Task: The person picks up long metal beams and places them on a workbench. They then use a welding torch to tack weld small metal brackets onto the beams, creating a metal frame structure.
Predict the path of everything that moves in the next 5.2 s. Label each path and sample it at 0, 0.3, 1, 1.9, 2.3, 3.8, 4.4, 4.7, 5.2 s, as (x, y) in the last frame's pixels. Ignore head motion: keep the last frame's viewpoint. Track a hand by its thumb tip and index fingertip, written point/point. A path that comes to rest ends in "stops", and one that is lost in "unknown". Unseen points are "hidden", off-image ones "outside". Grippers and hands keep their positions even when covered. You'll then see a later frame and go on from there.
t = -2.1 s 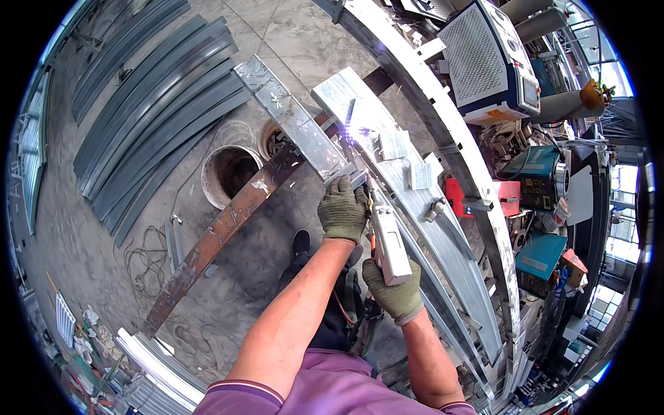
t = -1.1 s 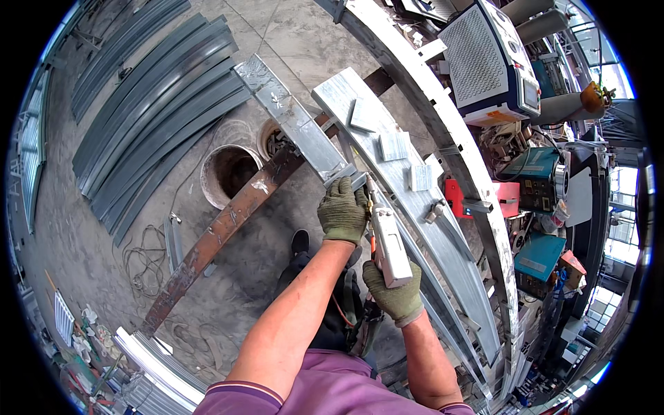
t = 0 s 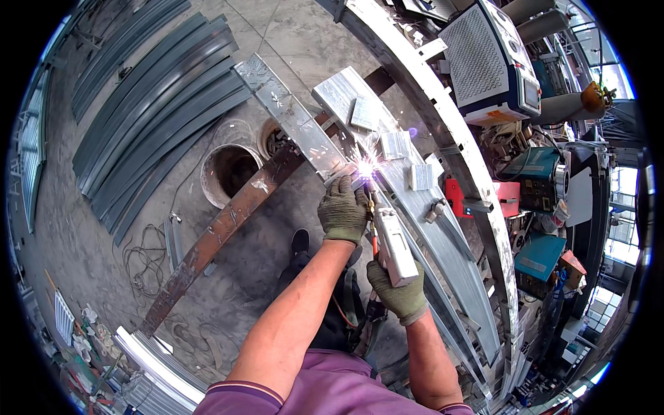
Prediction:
silver handheld welding torch: (394, 244) (396, 245) (397, 249) (397, 254) (443, 263) (508, 279) (597, 195) (529, 174) (516, 246)
long narrow rectangular steel frame: (433, 295) (434, 295) (436, 297) (435, 299) (408, 262) (423, 285) stops
left hand: (360, 189)/(346, 174) (360, 190)/(346, 174) (360, 188)/(346, 174) (362, 189)/(345, 174) (358, 188)/(345, 176) (362, 215)/(332, 190) (360, 211)/(329, 189) (375, 210)/(335, 189) (378, 213)/(337, 185)
right hand: (371, 268)/(374, 256) (372, 270)/(376, 254) (374, 273)/(381, 261) (375, 279)/(380, 270) (411, 285)/(418, 272) (490, 294)/(495, 283) (564, 237)/(566, 217) (506, 210)/(509, 192) (488, 264)/(495, 250)

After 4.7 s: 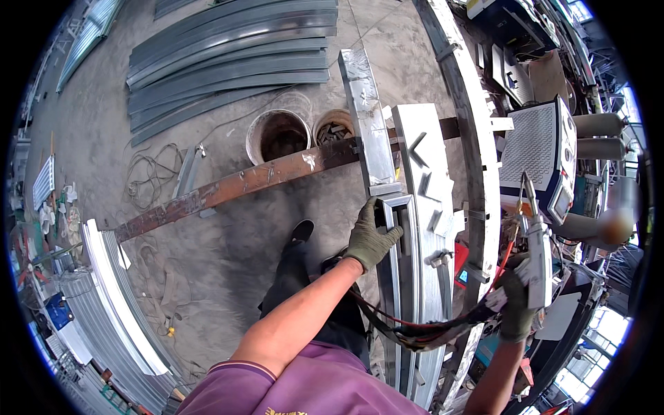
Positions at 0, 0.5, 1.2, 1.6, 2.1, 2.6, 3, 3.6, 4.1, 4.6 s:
silver handheld welding torch: (538, 257) (499, 317) (562, 332) (481, 263) (452, 234) stops
left hand: (398, 231)/(373, 197) (400, 235)/(376, 195) (410, 262)/(417, 230) (419, 270)/(420, 236) stops
right hand: (509, 278)/(516, 265) (469, 322)/(479, 314) (542, 355)/(557, 338) (481, 291)/(485, 272) (455, 263)/(451, 243) (451, 262)/(448, 240) stops

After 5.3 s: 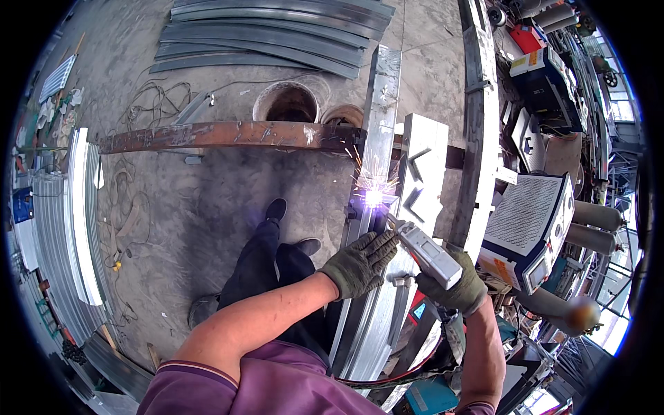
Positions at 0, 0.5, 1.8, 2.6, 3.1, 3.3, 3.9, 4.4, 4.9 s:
silver handheld welding torch: (428, 254) (427, 261) (405, 341) (351, 296) (323, 307) (317, 296) (326, 392) (339, 391) (331, 389)
long narrow rectangular steel frame: (349, 315) (349, 315) (349, 315) (349, 315) (349, 315) (349, 315) (333, 365) (340, 384) (351, 412)
left hand: (381, 282)/(394, 248) (381, 281)/(394, 248) (352, 301)/(372, 277) (277, 293)/(280, 268) (275, 282)/(291, 265) (277, 287)/(296, 273) (299, 365)/(312, 353) (310, 371)/(319, 360) (296, 379)/(313, 367)
right hand: (421, 282)/(420, 257) (419, 291)/(422, 274) (378, 333)/(386, 332) (307, 273)/(329, 272) (290, 327)/(305, 323) (300, 340)/(310, 338) (316, 391)/(325, 387) (317, 388)/(320, 387) (315, 400)/(313, 397)

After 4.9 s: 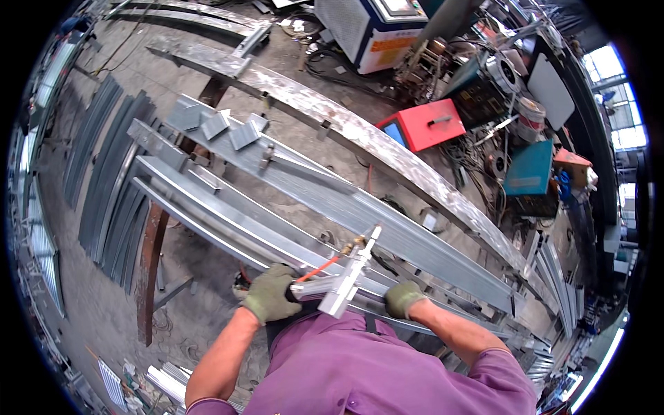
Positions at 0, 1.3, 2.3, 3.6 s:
silver handheld welding torch: (348, 282) (328, 285) (314, 269) (311, 263)
left hand: (298, 305)/(296, 283) (308, 322)/(298, 305) (306, 308)/(295, 299) (294, 303)/(283, 295)
right hand: (392, 305)/(393, 304) (382, 257)/(381, 256) (373, 283)/(375, 271) (373, 254)/(360, 239)

